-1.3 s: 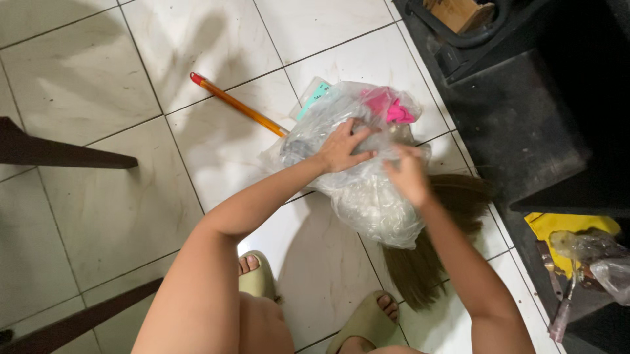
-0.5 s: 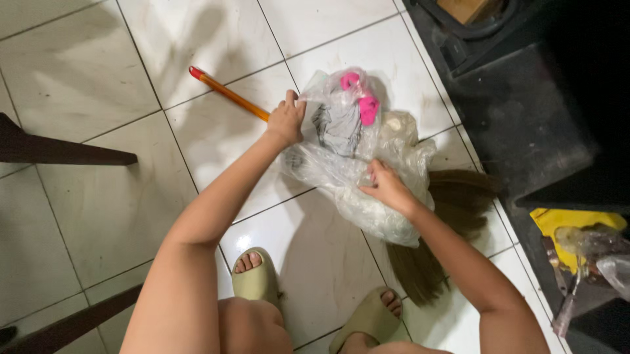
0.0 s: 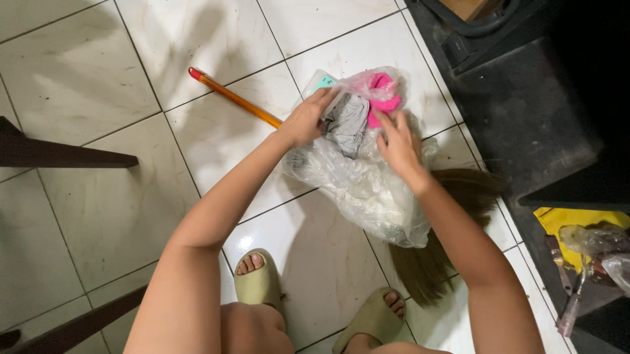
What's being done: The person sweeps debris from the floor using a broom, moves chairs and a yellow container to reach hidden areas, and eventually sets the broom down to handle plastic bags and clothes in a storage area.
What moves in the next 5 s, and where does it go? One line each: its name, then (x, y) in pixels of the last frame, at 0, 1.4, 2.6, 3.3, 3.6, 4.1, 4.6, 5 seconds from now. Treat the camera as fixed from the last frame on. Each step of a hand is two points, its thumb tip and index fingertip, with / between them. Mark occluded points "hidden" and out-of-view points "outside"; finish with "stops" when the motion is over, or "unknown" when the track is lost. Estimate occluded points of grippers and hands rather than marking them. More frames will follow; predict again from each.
thin translucent plastic bag: (340, 118) (367, 114) (412, 102) (393, 106) (386, 115) (357, 71) (355, 86) (345, 80)
small pink cloth: (383, 98) (451, 124) (391, 178) (454, 157) (526, 141) (488, 172) (433, 183) (431, 189)
gray garment: (348, 123) (351, 105) (361, 99) (426, 97) (474, 102) (431, 137) (388, 141) (397, 144)
left hand: (318, 126)/(337, 87) (338, 119)/(332, 106) (371, 101)/(366, 83) (368, 167)/(382, 142) (348, 168)/(367, 165) (283, 109)/(297, 104) (328, 129)/(336, 113) (360, 115)/(365, 99)
right hand: (381, 137)/(379, 113) (475, 101)/(480, 95) (370, 124)/(378, 129) (482, 86)/(470, 82) (561, 93)/(534, 74) (519, 128)/(513, 116) (411, 156)/(424, 145) (441, 155)/(435, 140)

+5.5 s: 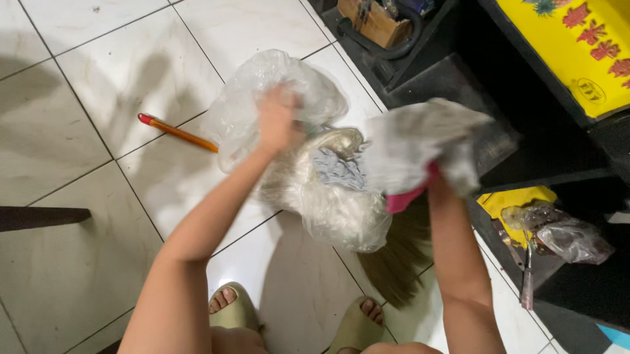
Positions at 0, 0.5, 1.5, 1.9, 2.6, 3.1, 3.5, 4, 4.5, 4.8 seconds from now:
thin translucent plastic bag: (271, 98) (236, 94) stops
small pink cloth: (408, 195) (404, 174) (396, 205) stops
gray garment: (418, 146) (350, 143) (360, 37) (396, 56) (325, 186) (326, 163) (322, 134) (342, 105) (353, 80) (357, 129)
left hand: (304, 122)/(303, 94) (326, 113)/(325, 101) unknown
right hand: (379, 166)/(378, 155) (403, 136)/(421, 121) (508, 7)/outside (528, 72)/(513, 85) (413, 216)/(414, 204) (342, 143)/(339, 143) (355, 133)/(363, 115) (432, 72)/(417, 64) (404, 60)/(399, 61) (406, 78)/(386, 74)

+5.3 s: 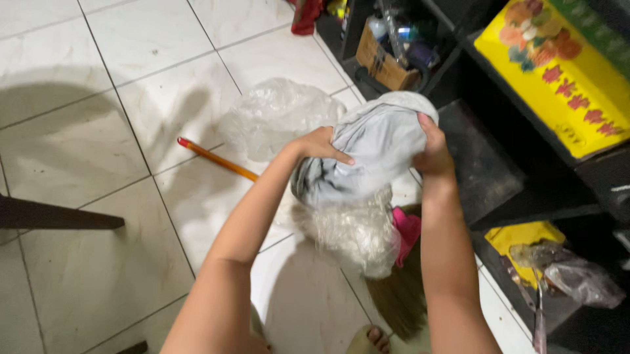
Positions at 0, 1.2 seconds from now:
gray garment: (369, 149) (361, 125)
left hand: (349, 163)/(352, 127) (281, 116)/(303, 101)
right hand: (423, 118)/(404, 112) (482, 106)/(467, 100)

